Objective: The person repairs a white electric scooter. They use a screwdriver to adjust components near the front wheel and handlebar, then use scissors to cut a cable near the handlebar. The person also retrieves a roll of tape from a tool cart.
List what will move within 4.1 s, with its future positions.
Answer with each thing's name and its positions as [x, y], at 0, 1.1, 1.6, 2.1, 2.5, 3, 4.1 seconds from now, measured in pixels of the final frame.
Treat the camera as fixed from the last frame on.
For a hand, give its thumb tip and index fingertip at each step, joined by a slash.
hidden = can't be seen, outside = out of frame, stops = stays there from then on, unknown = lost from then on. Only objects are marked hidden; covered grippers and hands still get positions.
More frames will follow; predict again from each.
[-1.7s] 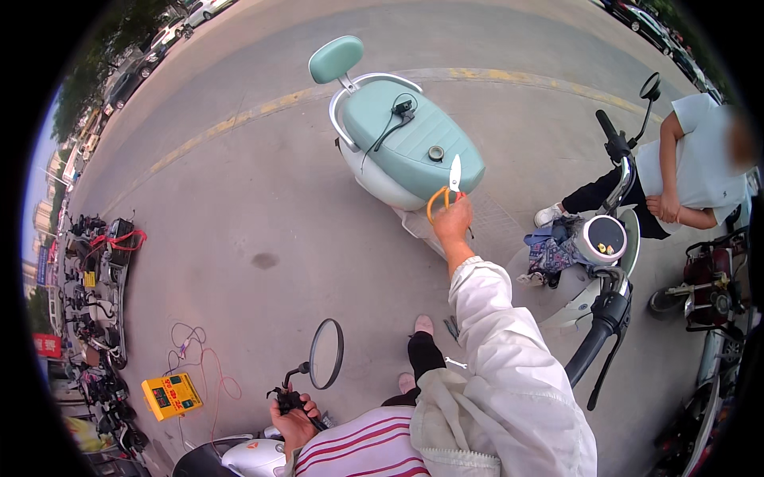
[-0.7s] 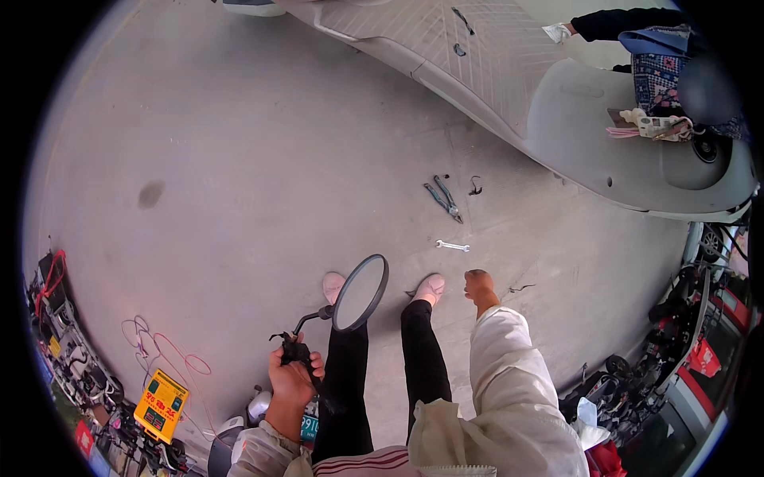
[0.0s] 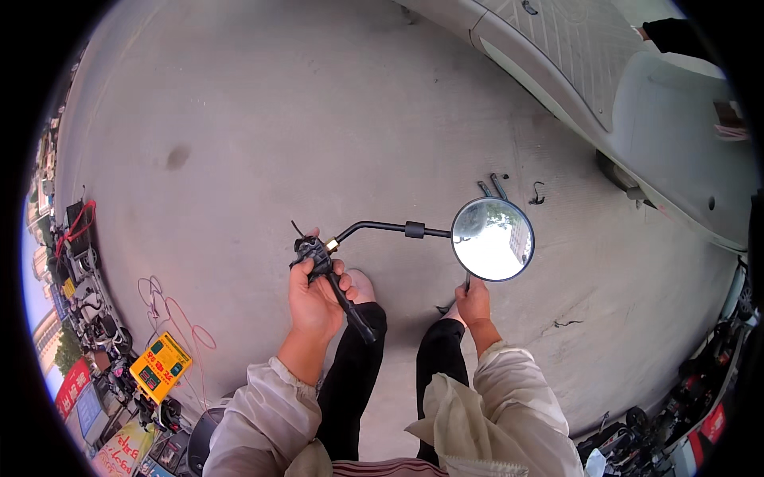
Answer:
small silver wrench: [467, 285] hidden hidden outside hidden hidden outside

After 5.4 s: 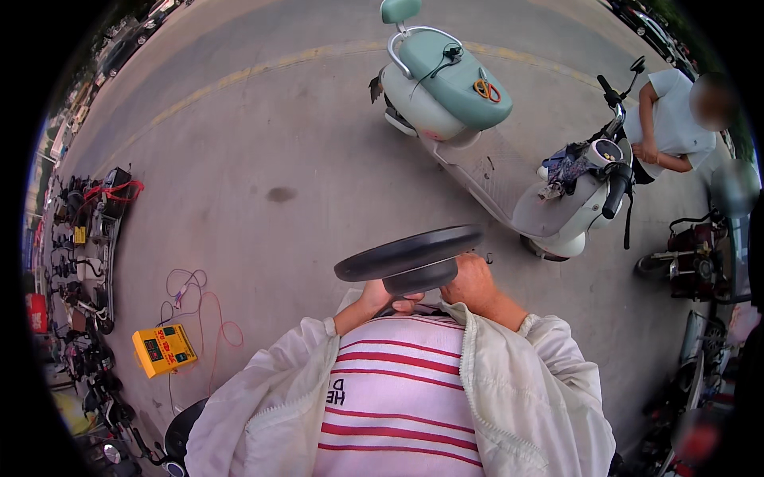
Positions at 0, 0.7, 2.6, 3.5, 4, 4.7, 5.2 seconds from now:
round mirror with brake lever assembly: [412, 274] [422, 234] [408, 310] [411, 321] stops
small silver wrench: hidden [436, 269] [441, 276] [422, 312] [410, 330] [415, 333] [409, 328]
left hand: [399, 253]/[418, 270] [402, 257]/[418, 270] [402, 327]/[397, 328] [396, 330]/[393, 334] [389, 326]/[394, 334] stops
right hand: [427, 274]/[441, 267] [438, 274]/[454, 274] [440, 283]/[438, 281] [424, 314]/[428, 314] [411, 330]/[415, 333] [416, 332]/[426, 336] [411, 327]/[421, 332]

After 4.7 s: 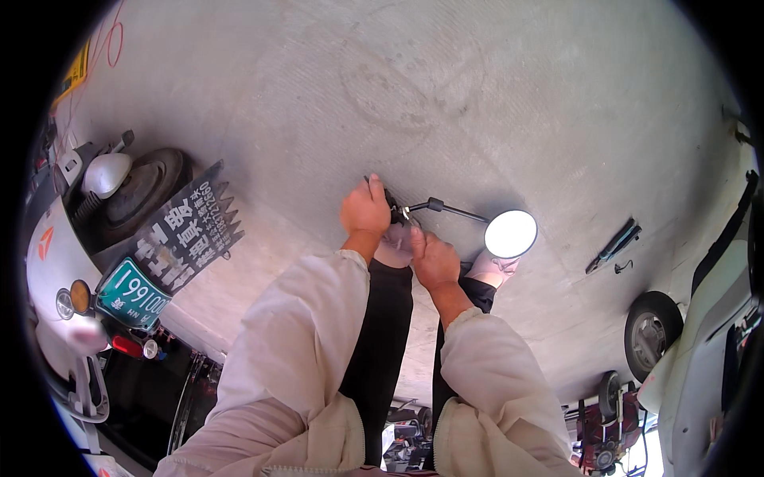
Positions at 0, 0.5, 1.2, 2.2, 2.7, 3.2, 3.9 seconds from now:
round mirror with brake lever assembly: [434, 205] [432, 190] [430, 205] [442, 210] [445, 216] [444, 223] [444, 207]
small silver wrench: [409, 222] [409, 211] [411, 226] [414, 232] [419, 236] [419, 241] [417, 229]
left hand: [375, 176]/[373, 192] [373, 166]/[369, 183] [383, 193]/[374, 203] [388, 191]/[385, 208] [392, 195]/[386, 211] [392, 199]/[386, 214] [389, 188]/[386, 202]
right hand: [413, 229]/[421, 244] [413, 218]/[421, 236] [411, 235]/[422, 238] [411, 243]/[420, 251] [414, 245]/[423, 258] [414, 247]/[422, 259] [416, 237]/[422, 248]

